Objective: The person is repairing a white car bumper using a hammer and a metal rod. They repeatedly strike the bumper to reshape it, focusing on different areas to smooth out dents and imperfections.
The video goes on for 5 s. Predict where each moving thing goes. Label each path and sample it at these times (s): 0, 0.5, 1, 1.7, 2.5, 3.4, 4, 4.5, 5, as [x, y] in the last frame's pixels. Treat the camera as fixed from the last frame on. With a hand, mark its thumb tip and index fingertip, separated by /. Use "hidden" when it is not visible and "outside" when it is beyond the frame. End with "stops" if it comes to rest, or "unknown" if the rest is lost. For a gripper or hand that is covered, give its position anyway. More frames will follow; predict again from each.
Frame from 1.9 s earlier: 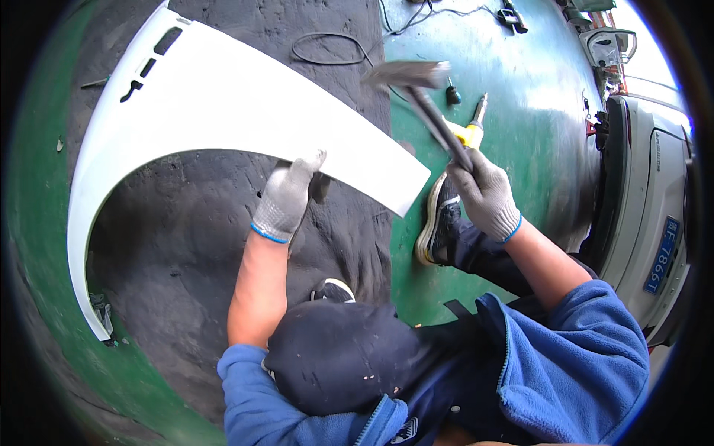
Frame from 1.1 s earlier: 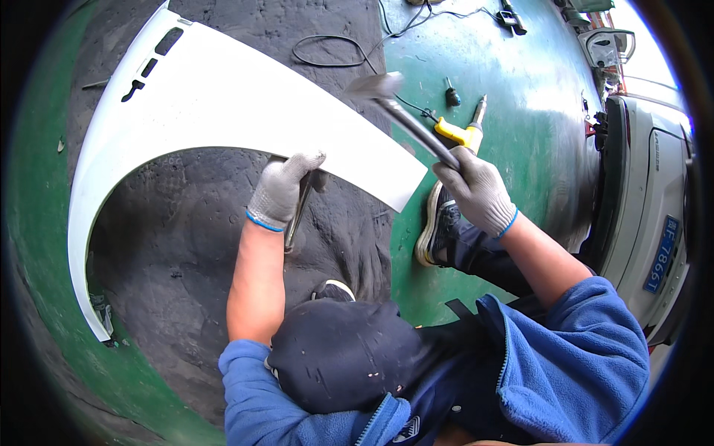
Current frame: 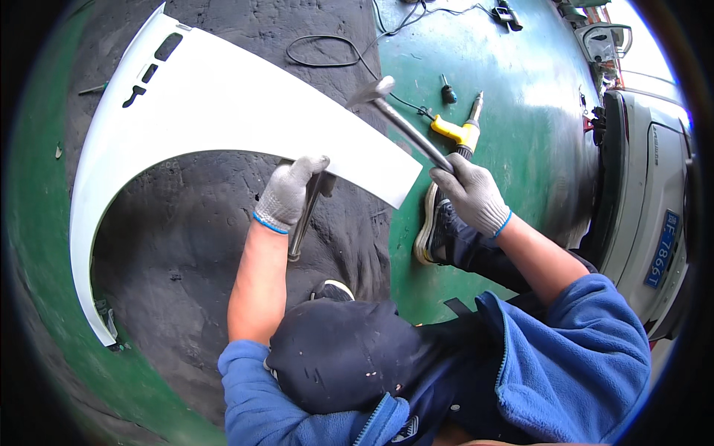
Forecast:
white car fender panel: [210, 100] [211, 103] [211, 105] [210, 105] [208, 98] [201, 117] [189, 118] [177, 119] [176, 150]
steel body hammer: [411, 132] [415, 135] [426, 141] [438, 160] [423, 141] [397, 125] [383, 124] stops
metal rod with flat chisel tip: [305, 215] [308, 219] [313, 225] [317, 230] [310, 213] [304, 238] [291, 254] stops
left hand: [321, 160]/[332, 172] [325, 162]/[334, 175] [336, 168]/[342, 180] [344, 178]/[350, 179] [319, 163]/[330, 170] [295, 177]/[303, 178] [225, 141]/[243, 123] [198, 155]/[227, 120] [216, 198]/[240, 159]
right hand: [433, 173]/[447, 177] [437, 176]/[447, 179] [443, 185]/[451, 187] [448, 196]/[453, 195] [433, 179]/[444, 181] [412, 156]/[422, 149] [356, 144]/[358, 151] [385, 155]/[379, 169] [396, 148]/[403, 142]

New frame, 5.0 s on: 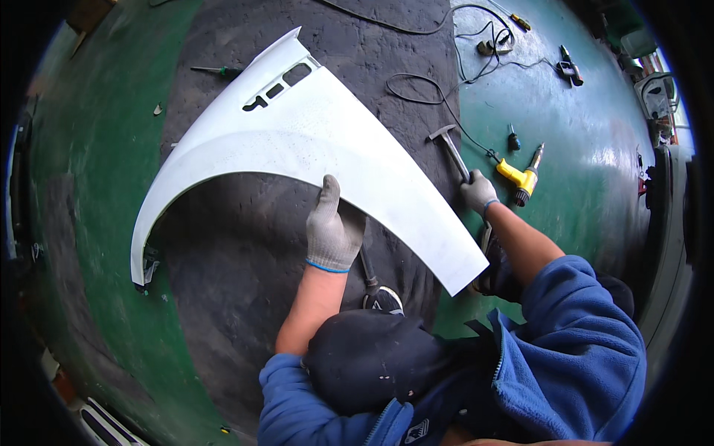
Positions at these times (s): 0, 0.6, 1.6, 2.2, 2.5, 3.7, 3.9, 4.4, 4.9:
white car fender panel: [296, 136] [304, 199] [293, 205] [293, 204] [293, 206] [288, 203] stops
steel body hammer: [457, 159] [439, 193] [412, 221] [413, 217] [417, 232] [414, 228] [419, 245] [414, 238] [412, 234]
left hand: [322, 178]/[343, 157] [340, 251]/[348, 237] [330, 256]/[338, 243] [324, 257]/[335, 241] [320, 257]/[330, 234] [341, 265]/[348, 241] [339, 270]/[348, 241] [337, 271]/[344, 241] [337, 268]/[342, 239]
right hand: [462, 184]/[469, 180] [444, 204]/[446, 201] [428, 226]/[434, 215] [431, 223]/[438, 212] [435, 230]/[441, 220] [436, 229]/[443, 219] [437, 243]/[442, 232] [436, 235]/[440, 223] [431, 231]/[437, 220]

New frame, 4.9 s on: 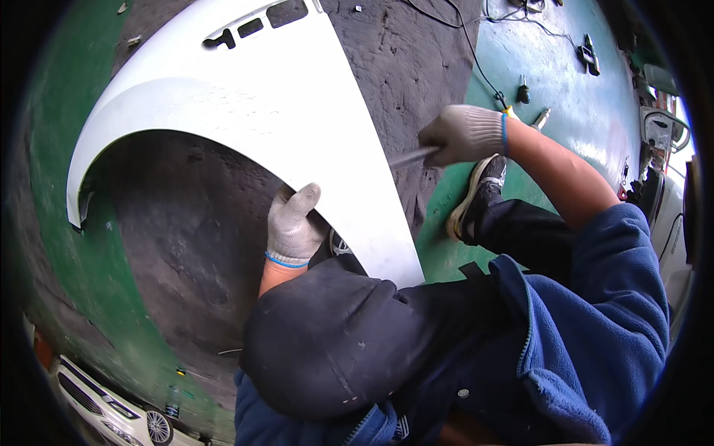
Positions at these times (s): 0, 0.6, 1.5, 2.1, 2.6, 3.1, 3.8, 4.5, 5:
white car fender panel: [254, 93] [249, 93] [241, 97] [234, 95] [233, 97] [224, 71] [234, 32] [267, 49] [243, 19]
steel body hammer: [407, 157] [397, 134] [382, 129] [376, 129] [401, 160] [409, 77] [534, 78] [515, 119] [499, 104]
left hand: [311, 185]/[319, 149] [310, 188]/[319, 153] [303, 195]/[313, 162] [296, 200]/[309, 163] [258, 176]/[293, 146] [241, 145]/[281, 119] [221, 137]/[215, 134] [284, 43]/[200, 21] [479, 302]/[360, 191]
right hand: [430, 159]/[436, 148] [418, 148]/[427, 137] [402, 137]/[410, 124] [390, 153]/[400, 140] [391, 173]/[402, 174] [389, 94]/[364, 90] [412, 25]/[388, 75] [403, 98]/[397, 122] [392, 81]/[377, 115]

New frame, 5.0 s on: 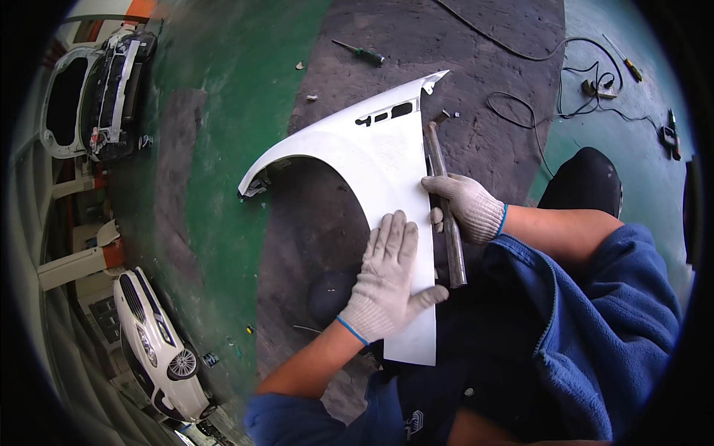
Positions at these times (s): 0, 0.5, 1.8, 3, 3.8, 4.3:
white car fender panel: [374, 151] [376, 149] [383, 122] [384, 111] [296, 62] outside
steel body hammer: [443, 190] [446, 190] hidden hidden [470, 182] [470, 182]
left hand: [442, 287]/[401, 215] [397, 182]/[352, 154] [307, 216]/[308, 176] [333, 219]/[325, 179] [197, 51]/[185, 56] unknown
right hand: [425, 178]/[423, 191] [425, 178]/[424, 189] [436, 191]/[437, 196] [426, 141]/[426, 112] [420, 138]/[438, 120] [410, 77]/[415, 60]

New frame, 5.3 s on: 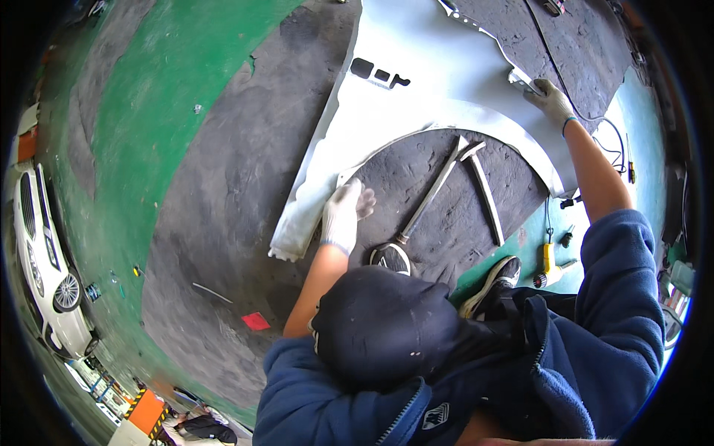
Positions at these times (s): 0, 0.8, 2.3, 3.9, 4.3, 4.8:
steel body hammer: [485, 190] [485, 190] [432, 193] [390, 151] [401, 161] [450, 145]
metal rod with flat chisel tip: [433, 191] [433, 191] [391, 202] [326, 148] [336, 150] [310, 148]
left hand: [344, 183]/[350, 184] [323, 205]/[286, 191] [395, 246]/[381, 197] [354, 129]/[350, 144] [356, 126]/[352, 136] [339, 120]/[332, 140]
right hand: [519, 92]/[526, 78] [357, 179]/[348, 160] [413, 158]/[415, 168] [420, 172]/[438, 156] [446, 190]/[454, 160] [465, 174]/[470, 161]

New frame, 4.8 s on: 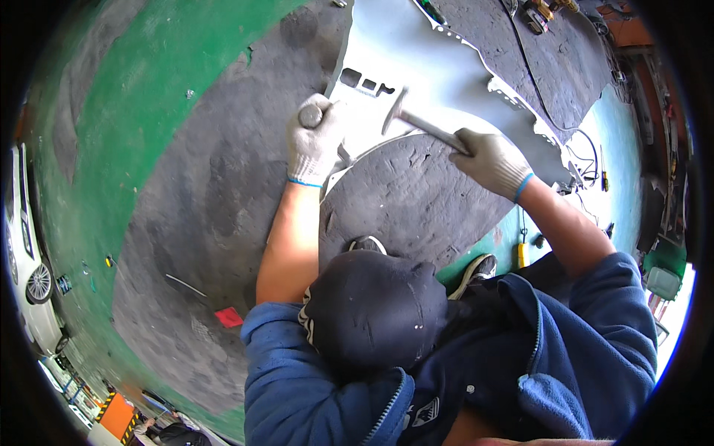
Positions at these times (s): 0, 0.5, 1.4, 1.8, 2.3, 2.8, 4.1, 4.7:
steel body hammer: [441, 135] [405, 157] [407, 163] [410, 153] [414, 189] [395, 149] [380, 186] [370, 168]
metal rod with flat chisel tip: [315, 123] [319, 120] [334, 122] [341, 128] [258, 169] [278, 199] [266, 182] [264, 172]
left hand: [343, 103]/[335, 120] [341, 101]/[336, 114] [357, 112]/[357, 113] [365, 120]/[367, 117] [279, 142]/[274, 160] [296, 179]/[297, 186] [283, 160]/[280, 176] [282, 152]/[279, 170]
right hand: [452, 165]/[457, 155] [411, 157]/[413, 157] [419, 155]/[417, 151] [422, 150]/[422, 146] [430, 194]/[435, 186] [415, 166]/[416, 157] [387, 189]/[388, 177] [381, 179]/[384, 169]

